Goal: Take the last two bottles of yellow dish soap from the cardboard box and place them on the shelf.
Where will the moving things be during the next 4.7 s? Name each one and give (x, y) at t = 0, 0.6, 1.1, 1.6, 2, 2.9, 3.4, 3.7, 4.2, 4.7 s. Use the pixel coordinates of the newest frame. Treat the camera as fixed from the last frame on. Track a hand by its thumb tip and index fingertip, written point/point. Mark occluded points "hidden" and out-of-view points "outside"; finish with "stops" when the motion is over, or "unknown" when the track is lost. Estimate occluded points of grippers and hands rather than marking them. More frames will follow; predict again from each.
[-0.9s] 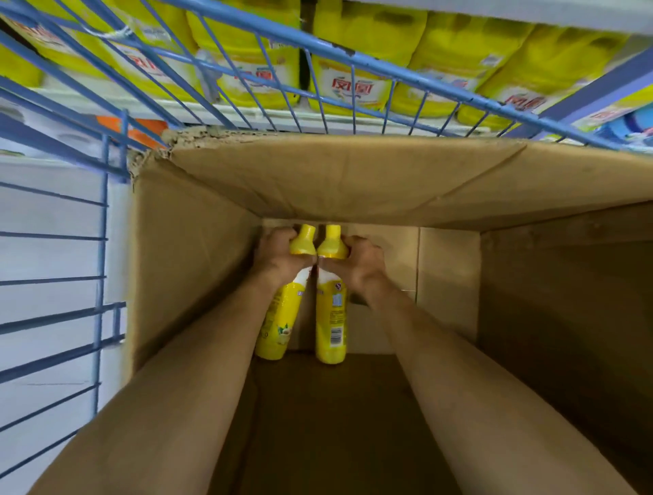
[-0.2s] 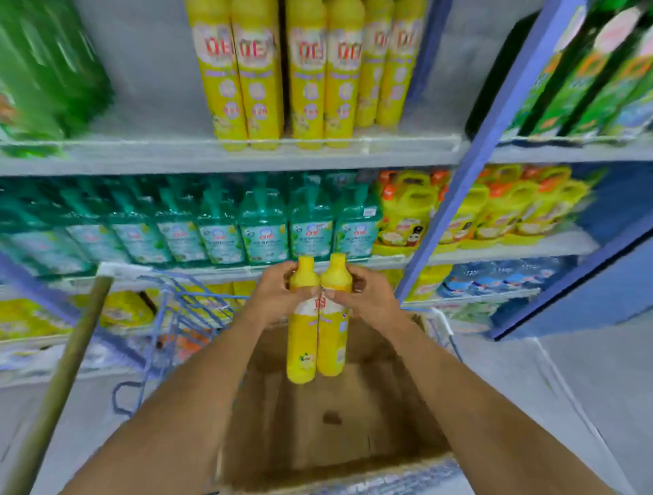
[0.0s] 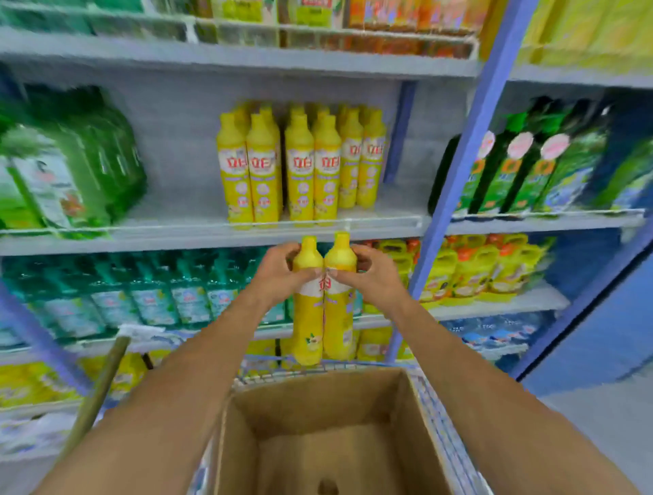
yellow dish soap bottle: (308, 303) (367, 167) (374, 161) (370, 169) (366, 170) (360, 169) (355, 169) stops
yellow dish soap bottle: (339, 298) (396, 161) (400, 159) (396, 166) (391, 169) (384, 171) (381, 171) stops
left hand: (324, 272)/(311, 263) (376, 134)/(373, 124) (381, 139)/(380, 126) (387, 179)/(367, 167) (381, 183)/(361, 174) (372, 190)/(357, 186) (365, 190)/(353, 187) (366, 190)/(351, 186) stops
right hand: (333, 278)/(338, 263) (391, 135)/(397, 117) (394, 138)/(399, 121) (387, 160)/(394, 150) (382, 172)/(386, 163) (375, 192)/(380, 180) (374, 191)/(377, 179) (369, 190)/(378, 179) (369, 189)/(377, 181) (369, 191)/(374, 182)

